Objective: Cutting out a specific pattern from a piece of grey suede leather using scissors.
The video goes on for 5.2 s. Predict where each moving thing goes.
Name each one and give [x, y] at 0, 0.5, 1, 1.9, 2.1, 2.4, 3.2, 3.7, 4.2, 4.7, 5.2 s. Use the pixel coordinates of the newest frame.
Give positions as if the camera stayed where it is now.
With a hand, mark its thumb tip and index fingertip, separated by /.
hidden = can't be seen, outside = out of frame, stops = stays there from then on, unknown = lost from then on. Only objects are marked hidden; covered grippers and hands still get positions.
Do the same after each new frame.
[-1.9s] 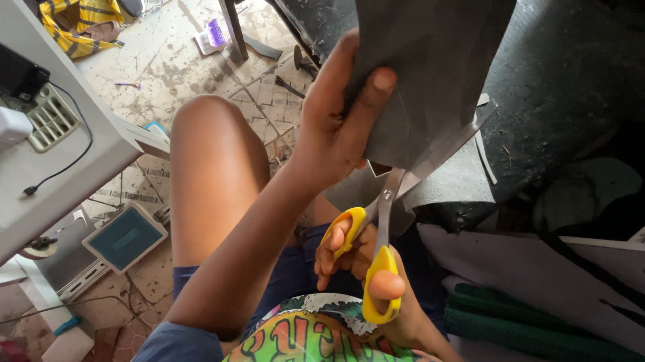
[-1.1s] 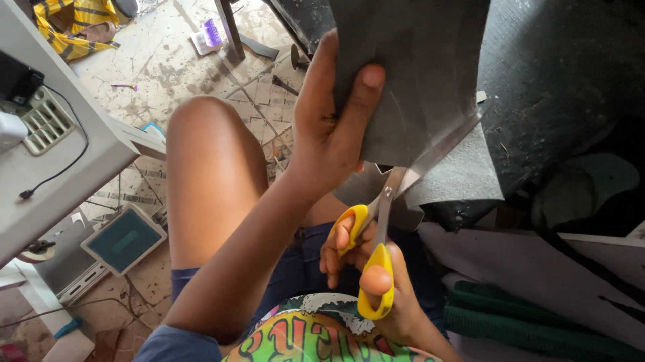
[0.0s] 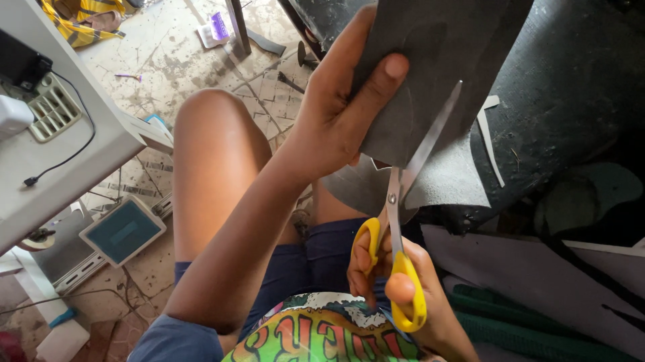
left hand: [396, 68]/[398, 20] [395, 71]/[400, 17] [396, 75]/[396, 17] [400, 76]/[389, 20] [397, 79]/[388, 22] [396, 77]/[390, 23] [392, 79]/[382, 21] [388, 78]/[383, 24] [382, 77]/[374, 21] [380, 78]/[373, 19] [375, 78]/[370, 18]
right hand: [394, 266]/[360, 252] [402, 275]/[366, 260] [404, 287]/[369, 255] [405, 283]/[368, 256] [400, 282]/[369, 248] [407, 284]/[369, 250] [400, 276]/[373, 262] [385, 279]/[376, 274] [392, 286]/[372, 272] [375, 276]/[374, 274] [376, 275]/[375, 275]

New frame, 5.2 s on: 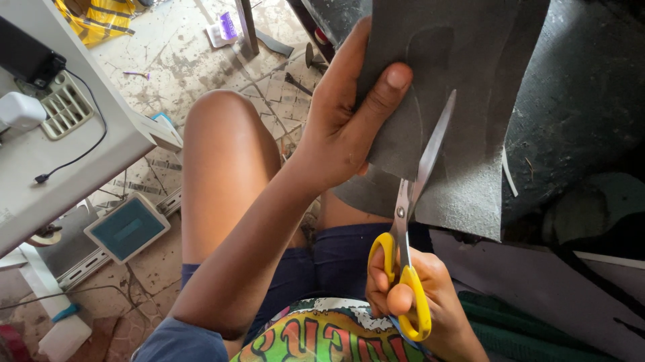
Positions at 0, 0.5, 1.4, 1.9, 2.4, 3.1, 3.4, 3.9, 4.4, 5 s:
grey suede leather sheet: [448, 99] [452, 98] [453, 113] [447, 108] [450, 112] stops
left hand: [395, 84]/[390, 24] [398, 81]/[385, 23] [408, 92]/[403, 49] [397, 85]/[398, 39] [395, 90]/[405, 43] [393, 94]/[396, 45] [391, 91]/[401, 42] stops
right hand: [383, 281]/[381, 280] [401, 295]/[386, 285] [413, 274]/[372, 250] [416, 281]/[370, 254] [425, 291]/[377, 265] [413, 284]/[377, 261] [411, 285]/[374, 261] [410, 291]/[374, 261] [405, 290]/[377, 266] [405, 287]/[380, 265]

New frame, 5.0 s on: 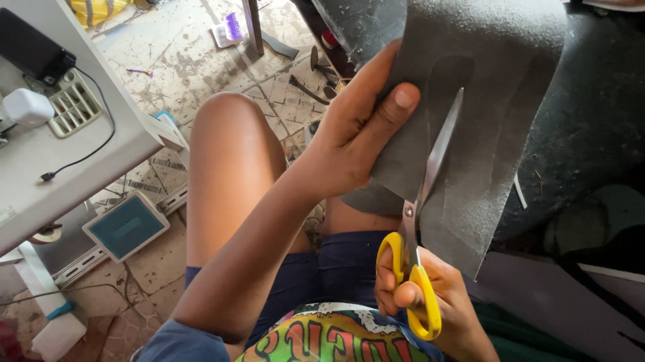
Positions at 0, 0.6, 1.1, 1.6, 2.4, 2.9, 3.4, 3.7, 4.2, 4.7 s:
yellow-handled scissors: [409, 212] [410, 213] [410, 215] [411, 216] [409, 213] [414, 215] [416, 216] [413, 215] [428, 208] [388, 196]
grey suede leather sheet: [467, 121] [464, 121] [461, 123] [460, 123] [462, 121] [460, 122] [458, 121] [456, 118] [474, 132] [422, 133]
left hand: [405, 97]/[416, 48] [404, 97]/[414, 46] [405, 98]/[416, 53] [405, 99]/[414, 53] [404, 96]/[413, 47] [407, 98]/[414, 49] [407, 99]/[413, 52] [410, 99]/[420, 51] [435, 131]/[431, 70] [391, 61]/[392, 82]
right hand: [410, 292]/[383, 269] [410, 286]/[388, 269] [411, 288]/[390, 269] [406, 285]/[392, 272] [406, 286]/[389, 275] [402, 281]/[400, 278] [409, 282]/[407, 288] [404, 282]/[396, 282] [420, 275]/[389, 244] [361, 272]/[379, 266]

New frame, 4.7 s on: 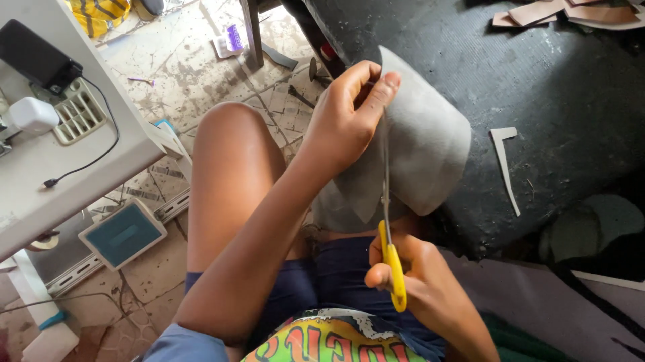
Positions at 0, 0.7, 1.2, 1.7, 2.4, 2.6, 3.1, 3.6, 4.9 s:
yellow-handled scissors: [386, 201] [387, 207] [394, 214] stops
grey suede leather sheet: [418, 141] [426, 111] [439, 101] [444, 103] [443, 103] [445, 102] [443, 101] [443, 100] [433, 100]
left hand: [389, 74]/[389, 93] [391, 91]/[382, 75] [391, 83]/[388, 74] [393, 87]/[391, 81] [393, 89]/[394, 79] [395, 89]/[393, 79] [394, 87]/[395, 77] [396, 89]/[395, 79] [387, 82]/[390, 76]
right hand: [360, 274]/[377, 269] [389, 261]/[372, 262] [418, 285]/[377, 280] [400, 290]/[373, 279] [405, 292]/[377, 286] [404, 293]/[379, 287] [399, 284]/[380, 281] [404, 287]/[386, 287] [389, 278]/[388, 287]

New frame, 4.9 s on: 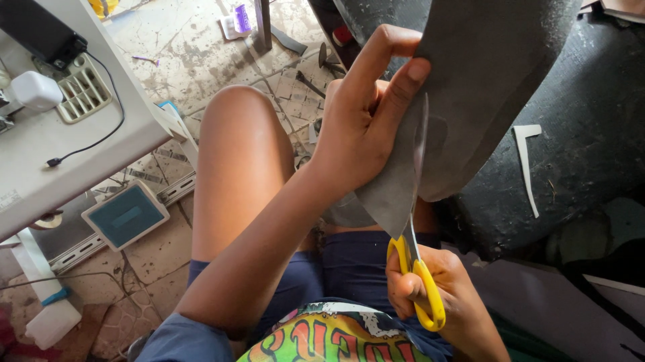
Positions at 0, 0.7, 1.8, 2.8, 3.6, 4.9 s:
yellow-handled scissors: [412, 215] [413, 220] [420, 244] [431, 252] [431, 252] [432, 259]
left hand: [420, 69]/[422, 62] [419, 66]/[419, 60] [419, 77]/[413, 70] [433, 94]/[425, 76] [431, 95]/[421, 72] [425, 90]/[416, 67]
right hand: [403, 277]/[399, 286] [400, 275]/[397, 284] [426, 291]/[388, 277] [430, 276]/[401, 273] [424, 267]/[400, 264] [414, 267]/[401, 269]

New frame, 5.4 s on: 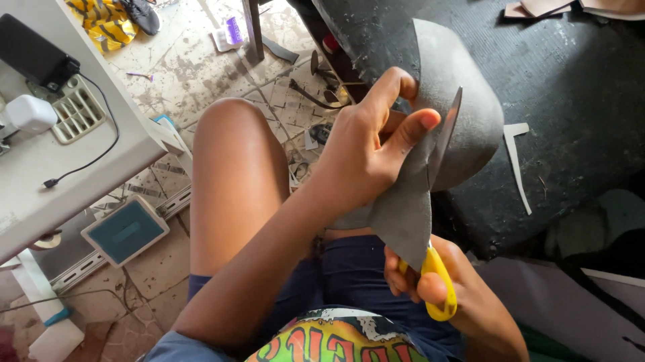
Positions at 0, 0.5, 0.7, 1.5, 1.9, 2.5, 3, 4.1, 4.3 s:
yellow-handled scissors: [432, 251] [432, 189] [435, 186] [433, 183] [433, 181] [431, 181] [429, 174] [439, 189] [447, 310]
grey suede leather sheet: [453, 126] [445, 107] [448, 107] [442, 102] [440, 101] [436, 101] [439, 108] [440, 118] [424, 146]
left hand: [436, 120]/[413, 101] [417, 117]/[400, 108] [417, 117]/[401, 110] [417, 117]/[402, 112] [414, 116]/[401, 113] [412, 118]/[397, 113] [407, 101]/[406, 90] [414, 105]/[418, 115] [411, 106]/[414, 98]
right hand: [437, 279]/[391, 266] [440, 288]/[393, 272] [426, 285]/[395, 272] [427, 282]/[397, 274] [432, 280]/[394, 268] [420, 281]/[398, 277] [432, 276]/[387, 264] [455, 305]/[386, 267] [415, 304]/[390, 288]

